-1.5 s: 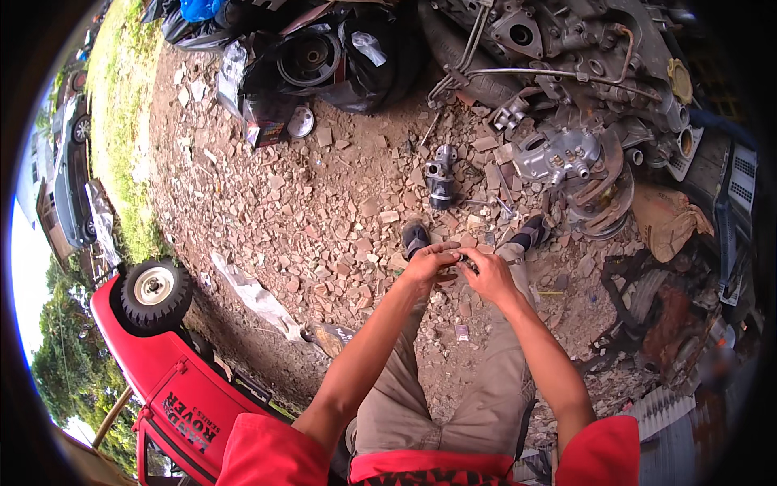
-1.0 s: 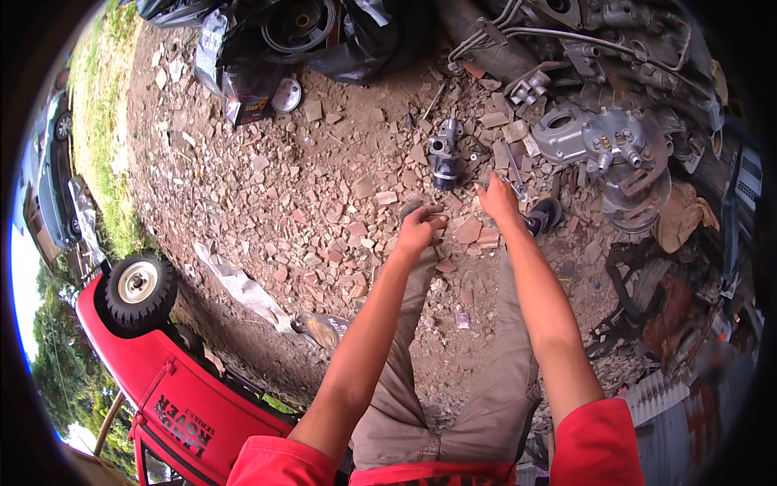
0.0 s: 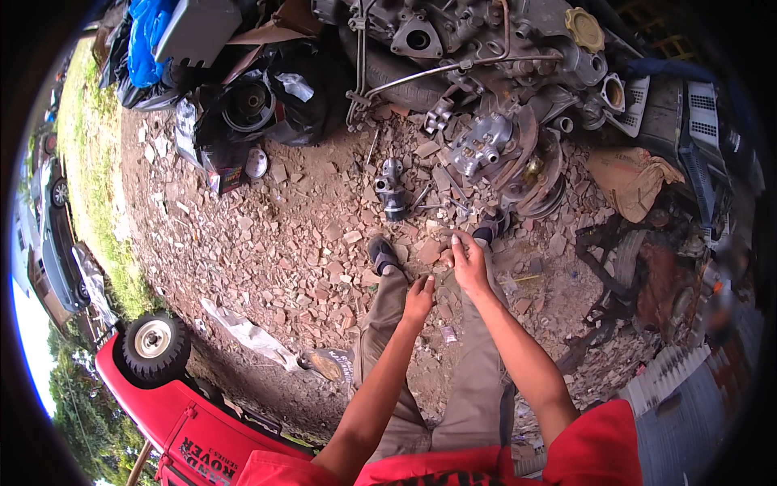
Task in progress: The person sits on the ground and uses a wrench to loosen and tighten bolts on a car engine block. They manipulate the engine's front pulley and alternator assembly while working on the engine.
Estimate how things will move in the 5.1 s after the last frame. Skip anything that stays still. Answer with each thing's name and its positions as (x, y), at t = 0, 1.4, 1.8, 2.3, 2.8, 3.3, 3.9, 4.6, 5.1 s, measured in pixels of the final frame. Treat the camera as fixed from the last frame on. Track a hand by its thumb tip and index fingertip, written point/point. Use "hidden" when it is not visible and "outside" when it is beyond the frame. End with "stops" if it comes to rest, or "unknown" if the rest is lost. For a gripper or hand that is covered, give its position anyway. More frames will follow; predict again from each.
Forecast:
steel wrench: (459, 244) (561, 152) (553, 145) (535, 159) (546, 152) (550, 143) (550, 165) (562, 155) (565, 154)
left hand: (434, 278)/(433, 277) (509, 122)/(494, 107) (509, 123)/(495, 109) (511, 119)/(501, 109) stops
right hand: (453, 239)/(445, 235) (566, 155)/(565, 163) (557, 151)/(553, 155) (539, 170)/(537, 164) (551, 161)/(545, 166) (554, 149)/(549, 152) (551, 170)/(547, 170) (557, 151)/(554, 152) (556, 146)/(559, 151)

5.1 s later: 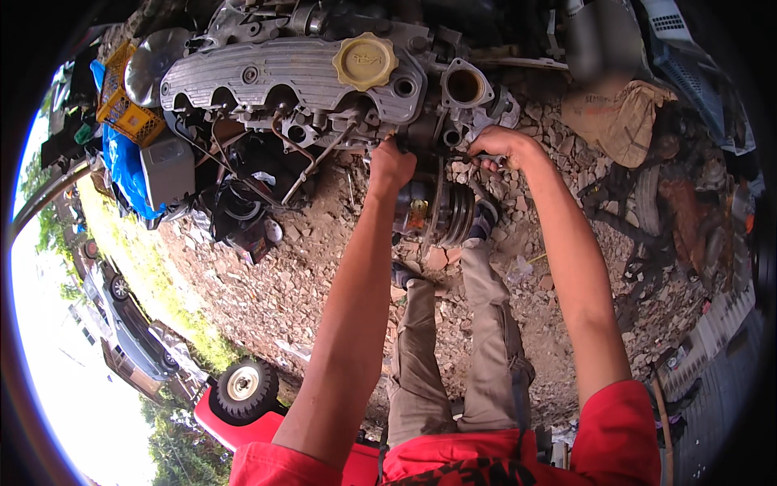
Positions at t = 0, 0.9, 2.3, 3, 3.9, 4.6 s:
steel wrench: (481, 157) (454, 176) (467, 159) (466, 172) (454, 172) (468, 157)
right hand: (468, 153)/(471, 158) (453, 181)/(455, 178) (469, 164)/(472, 165) (470, 183)/(469, 182) (455, 197)/(457, 183) (472, 164)/(470, 164)

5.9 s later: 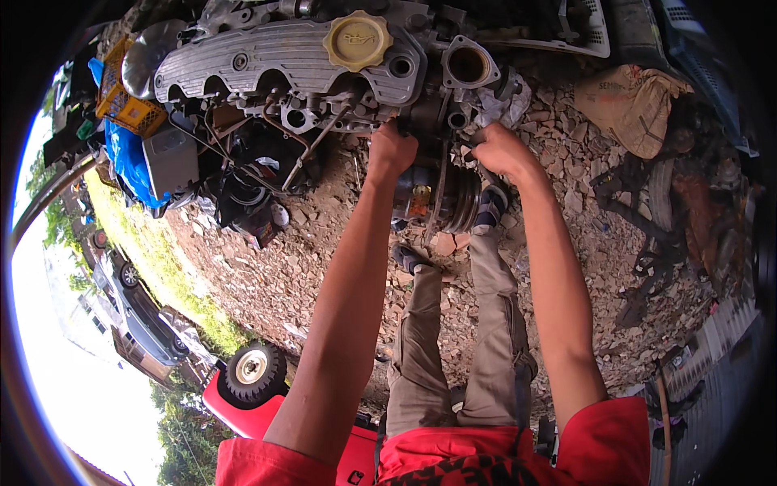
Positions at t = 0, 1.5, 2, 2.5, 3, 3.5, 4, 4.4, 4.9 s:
steel wrench: (469, 143) (482, 154) (478, 141) (474, 150) (465, 153) (469, 160) (489, 151) (477, 152) (460, 158)
right hand: (480, 151)/(475, 147) (483, 163)/(478, 154) (491, 146)/(483, 143) (481, 159)/(479, 155) (469, 160)/(468, 155) (469, 166)/(466, 162) (487, 158)/(482, 155) (473, 147)/(472, 157) (458, 169)/(462, 158)

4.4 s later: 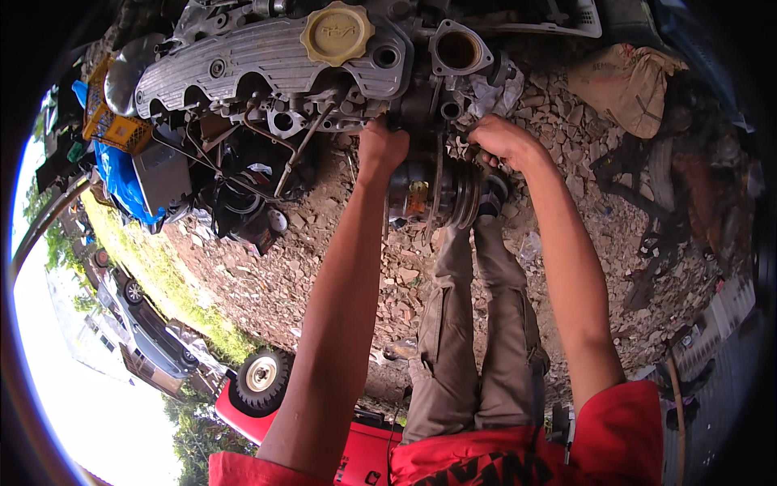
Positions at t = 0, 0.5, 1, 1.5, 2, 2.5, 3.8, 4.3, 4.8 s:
steel wrench: (474, 142) (456, 150) (466, 141) (456, 150) (468, 140) (457, 142) (473, 131) (476, 114) (471, 104)
left hand: (399, 132)/(390, 115) (400, 133)/(393, 123) (400, 134)/(390, 116) (400, 134)/(393, 117) (400, 133)/(393, 116) (402, 133)/(392, 125) (408, 127)/(394, 123) (362, 184)/(353, 180) (369, 184)/(351, 187)
right hand: (468, 138)/(469, 148) (455, 162)/(458, 150) (466, 145)/(462, 147) (456, 161)/(458, 156) (469, 139)/(467, 142) (457, 151)/(461, 144) (472, 140)/(464, 137) (471, 128)/(462, 121) (462, 115)/(458, 108)

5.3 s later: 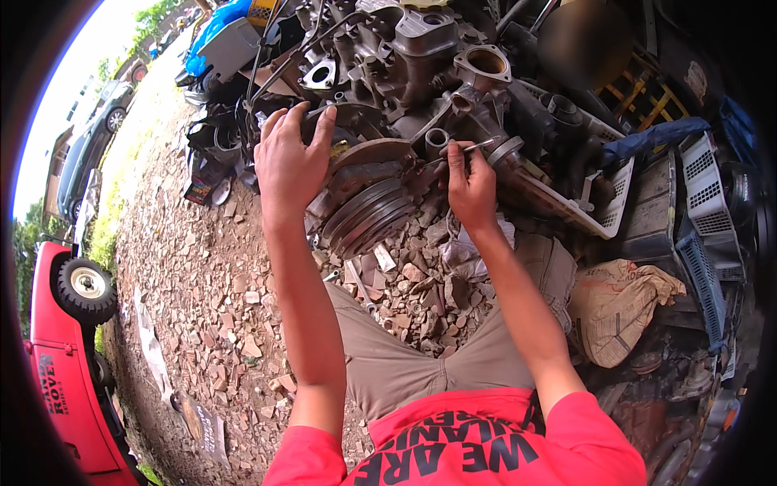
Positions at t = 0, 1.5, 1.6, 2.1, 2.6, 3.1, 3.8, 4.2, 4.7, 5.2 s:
steel wrench: (464, 151) (465, 143) (466, 143) (456, 142) (460, 144) (465, 149) (421, 169) (425, 174) (463, 144) (462, 145)
right hand: (452, 146)/(448, 155) (470, 129)/(483, 120) (473, 131)/(486, 122) (446, 146)/(459, 133) (473, 138)/(473, 131) (488, 126)/(481, 128) (417, 170)/(431, 155) (417, 181)/(428, 164) (488, 118)/(475, 124) (484, 121)/(472, 127)

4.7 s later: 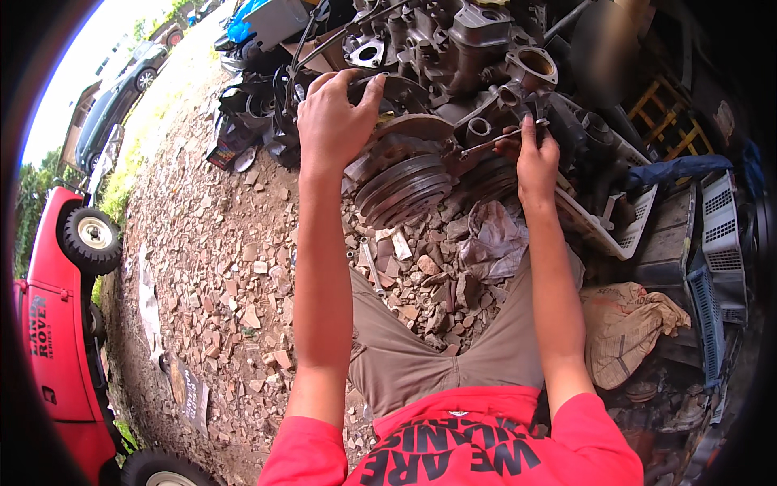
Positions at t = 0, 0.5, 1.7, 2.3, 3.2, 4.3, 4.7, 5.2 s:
steel wrench: (501, 139) (500, 139) (496, 147) (501, 144) (512, 139) (502, 139) (460, 173) (508, 145)
left hand: (384, 80)/(354, 73) (382, 79)/(354, 73) (395, 203)/(327, 174) (379, 229)/(329, 198) (403, 226)/(308, 180) (384, 233)/(333, 197) (383, 232)/(333, 199) unknown
right hand: (529, 117)/(515, 122) (525, 119)/(512, 124) (545, 126)/(520, 134) (535, 126)/(518, 137) (537, 119)/(524, 127) (518, 127)/(512, 129) (452, 180)/(456, 160) (535, 130)/(523, 134)

